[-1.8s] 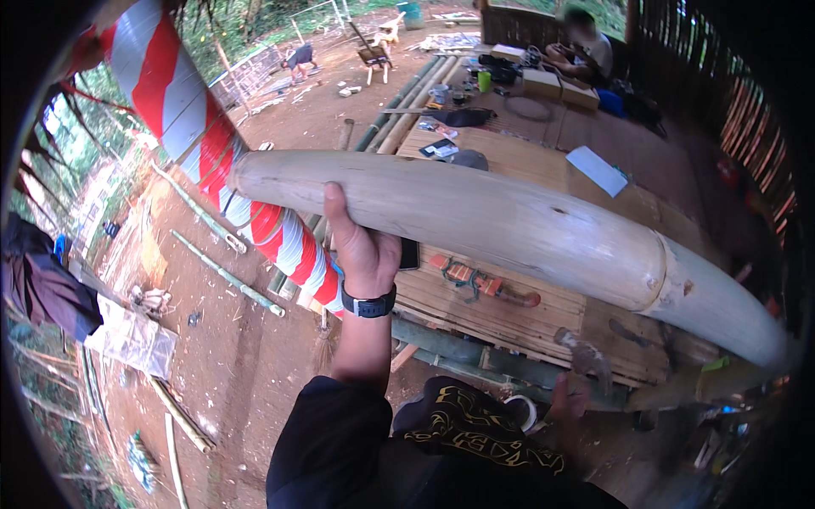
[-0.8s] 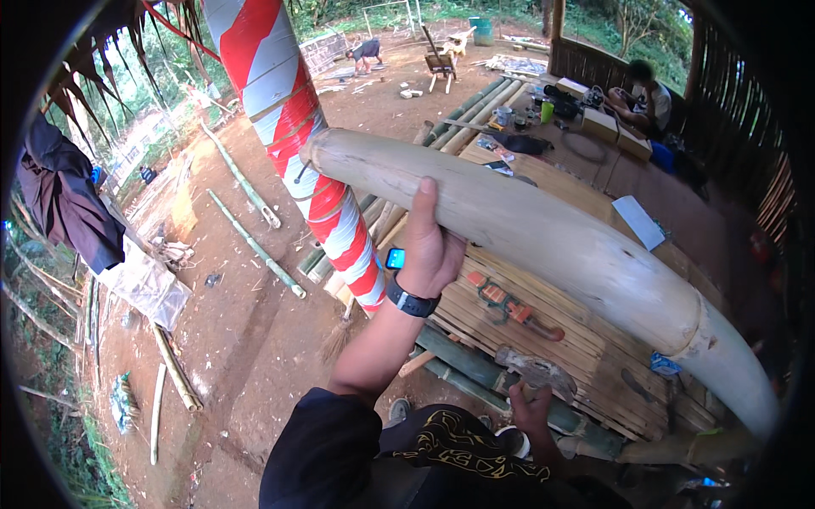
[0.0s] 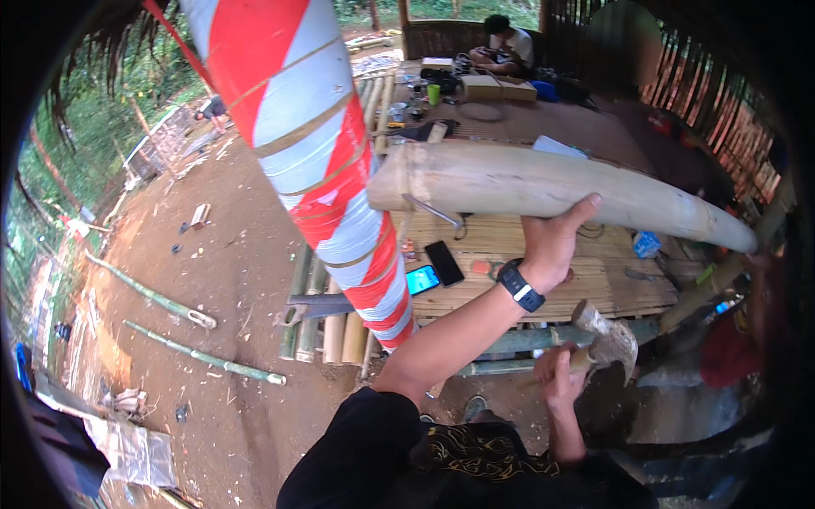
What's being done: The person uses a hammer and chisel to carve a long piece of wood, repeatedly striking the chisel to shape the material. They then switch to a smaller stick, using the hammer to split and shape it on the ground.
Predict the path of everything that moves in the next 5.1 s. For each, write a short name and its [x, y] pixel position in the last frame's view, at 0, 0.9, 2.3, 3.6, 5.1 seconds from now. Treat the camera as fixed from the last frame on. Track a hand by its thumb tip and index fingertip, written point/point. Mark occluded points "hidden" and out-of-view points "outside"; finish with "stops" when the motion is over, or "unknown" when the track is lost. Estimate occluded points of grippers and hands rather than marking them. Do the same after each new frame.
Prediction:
long pale bamboo pole: [624, 199] [656, 191] [647, 182] [646, 188] [610, 187]
claw hammer: [590, 355] [673, 245] [600, 493] [589, 350] [525, 316]
left hand: [583, 198]/[564, 179] [547, 173]/[538, 155] [545, 163]/[531, 146] [513, 180]/[514, 155] [556, 210]/[550, 186]
right hand: [556, 353]/[556, 357] [688, 222]/[680, 207] [584, 488]/[581, 495] [584, 387]/[561, 378] [464, 358]/[484, 338]

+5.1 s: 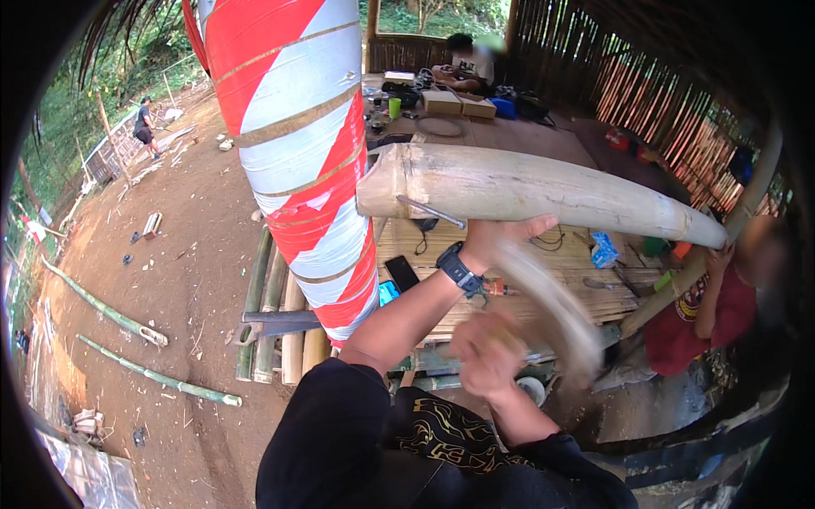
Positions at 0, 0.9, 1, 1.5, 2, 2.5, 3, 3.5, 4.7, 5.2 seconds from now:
long pale bamboo pole: [605, 201] [601, 204] [602, 205] [612, 202] [609, 202] [600, 201] [603, 203] [625, 208] [615, 202] [609, 206]
claw hammer: [528, 324] [532, 331] [569, 386] [597, 377] [572, 329] [496, 308] [476, 291] [586, 373] [519, 309] [551, 369]
left hand: [553, 221]/[545, 198] [555, 233]/[549, 213] [555, 224]/[549, 204] [556, 224]/[554, 209] [548, 231]/[547, 217] [550, 227]/[544, 212] [554, 231]/[548, 212] [556, 228]/[552, 210] [564, 231]/[565, 210] [557, 227]/[555, 205]
right hand: [470, 371]/[483, 349] [498, 353]/[484, 341] [501, 352]/[491, 340] [566, 363]/[522, 354] [549, 336]/[511, 330] [501, 336]/[477, 336] [508, 332]/[473, 334] [541, 355]/[502, 349] [515, 314]/[497, 318] [493, 347]/[481, 347]

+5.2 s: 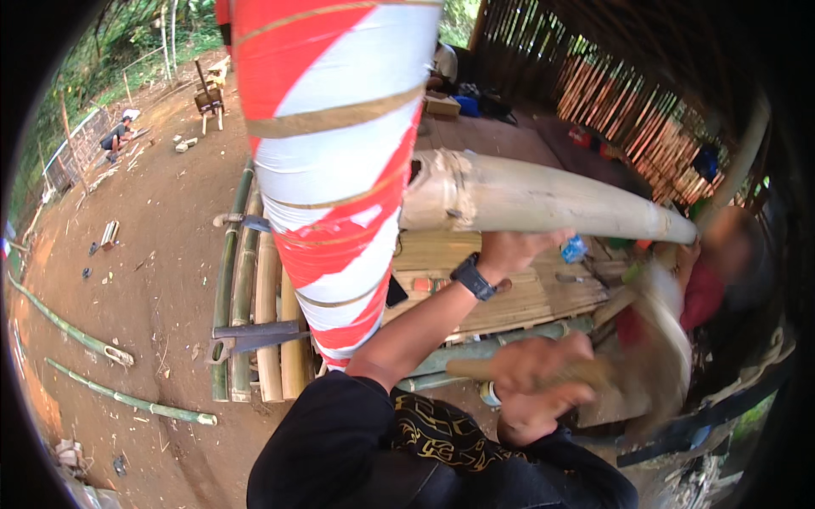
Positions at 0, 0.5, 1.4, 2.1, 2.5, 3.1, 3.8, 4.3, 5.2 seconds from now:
long pale bamboo pole: [609, 211] [613, 210] [669, 250] stops
claw hammer: [592, 372] [522, 323] outside outside outside outside [690, 353] [681, 314] [672, 337]
left hand: [567, 233]/[565, 211] [563, 237]/[558, 217] [525, 227]/[514, 210] [443, 505]/outside [619, 490]/[609, 489] outside [671, 353]/[666, 356] [661, 302]/[657, 303] [660, 305]/[656, 288]
right hand: [540, 358]/[518, 358] [500, 332]/[501, 351] outside outside outside outside [690, 358]/[690, 361] [683, 318]/[683, 320] [676, 341]/[675, 342]

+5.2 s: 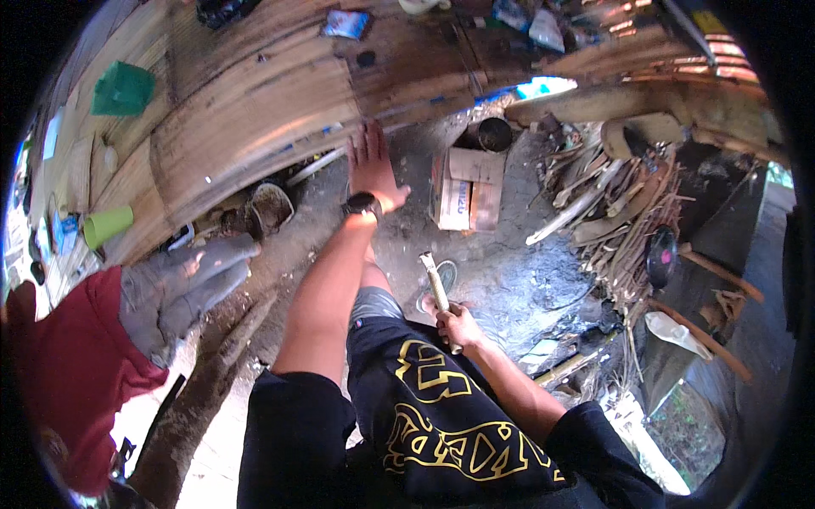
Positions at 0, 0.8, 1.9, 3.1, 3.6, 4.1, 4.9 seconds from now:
claw hammer: [438, 290] [418, 336] [429, 323] [401, 161] [379, 149] [379, 157] [389, 154]
left hand: [406, 180]/[378, 123] [389, 175]/[376, 144] [390, 218]/[376, 202] [359, 185]/[374, 184] [337, 185]/[334, 196] [345, 189]/[356, 188] [379, 203]/[375, 198]
right hand: [439, 314]/[435, 313] [416, 354]/[416, 349] [427, 345]/[425, 338] [393, 171]/[384, 189] [366, 152]/[351, 169] [381, 169]/[355, 198] [391, 173]/[370, 208]

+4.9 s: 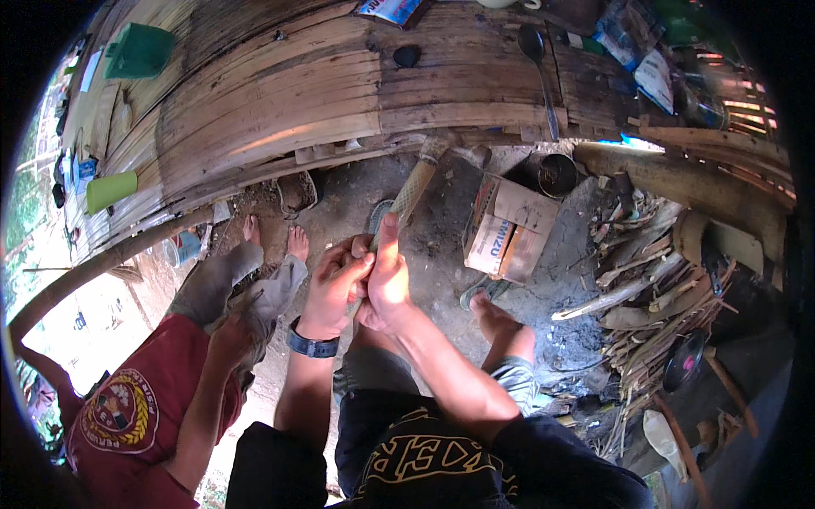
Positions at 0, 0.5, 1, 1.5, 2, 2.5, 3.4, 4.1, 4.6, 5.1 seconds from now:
claw hammer: [411, 193] [442, 199] [410, 218] [436, 204] [427, 206] [451, 200] [456, 203] [456, 199] [451, 188] [504, 208]
left hand: [381, 258]/[381, 247] [437, 266]/[431, 270] [387, 264]/[390, 258] [431, 228]/[454, 251] [420, 236]/[439, 247] [450, 232]/[468, 252] [451, 212]/[471, 235] [462, 190]/[472, 221] [472, 192]/[478, 227] [521, 201]/[531, 234]
right hand: [407, 220]/[371, 258] [442, 227]/[434, 274] [424, 231]/[381, 267] [446, 238]/[412, 269] [437, 245]/[416, 288] [456, 247]/[441, 288] [463, 242]/[459, 281] [474, 254]/[467, 282] [474, 280]/[479, 311] [556, 274]/[564, 304]

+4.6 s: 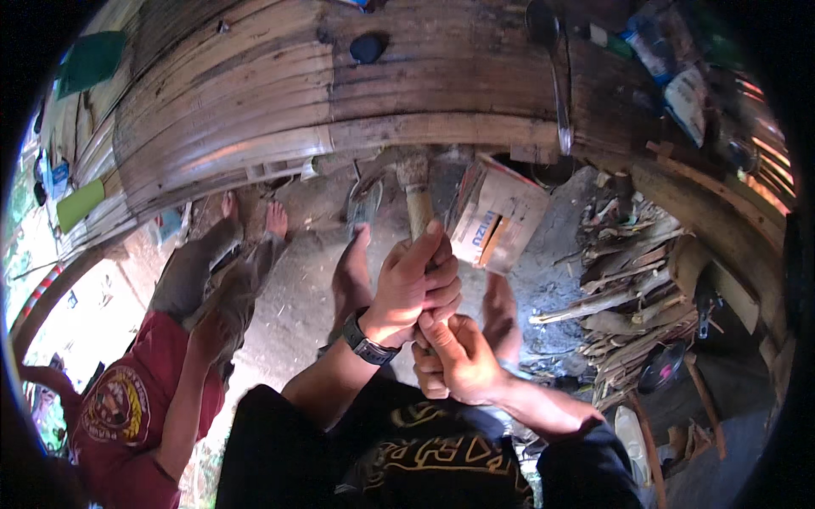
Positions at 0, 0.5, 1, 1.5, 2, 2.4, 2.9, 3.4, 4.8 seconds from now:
claw hammer: [419, 219] [480, 238] [472, 273] [475, 257] [498, 269] [513, 270] [525, 274] [507, 282] [524, 310]
short wooden stick with green patch and nail: [350, 159] [350, 159] [350, 159] [350, 159] [398, 177] [412, 197] [431, 200] [425, 200] [385, 170]
left hand: [444, 223]/[448, 266] [501, 233]/[508, 272] [492, 284]/[479, 320] [363, 263]/[345, 243] [388, 202]/[366, 194] [410, 224]/[389, 225] [423, 235]/[407, 238] [407, 242]/[399, 231] [367, 195]/[361, 191]
right hand: [439, 324]/[442, 356] [530, 318]/[535, 346] [477, 354]/[471, 381] [500, 334]/[503, 362] [509, 341]/[511, 364] [529, 343]/[537, 362] [527, 349]/[534, 360] [485, 370]/[493, 382] [503, 358]/[507, 375]

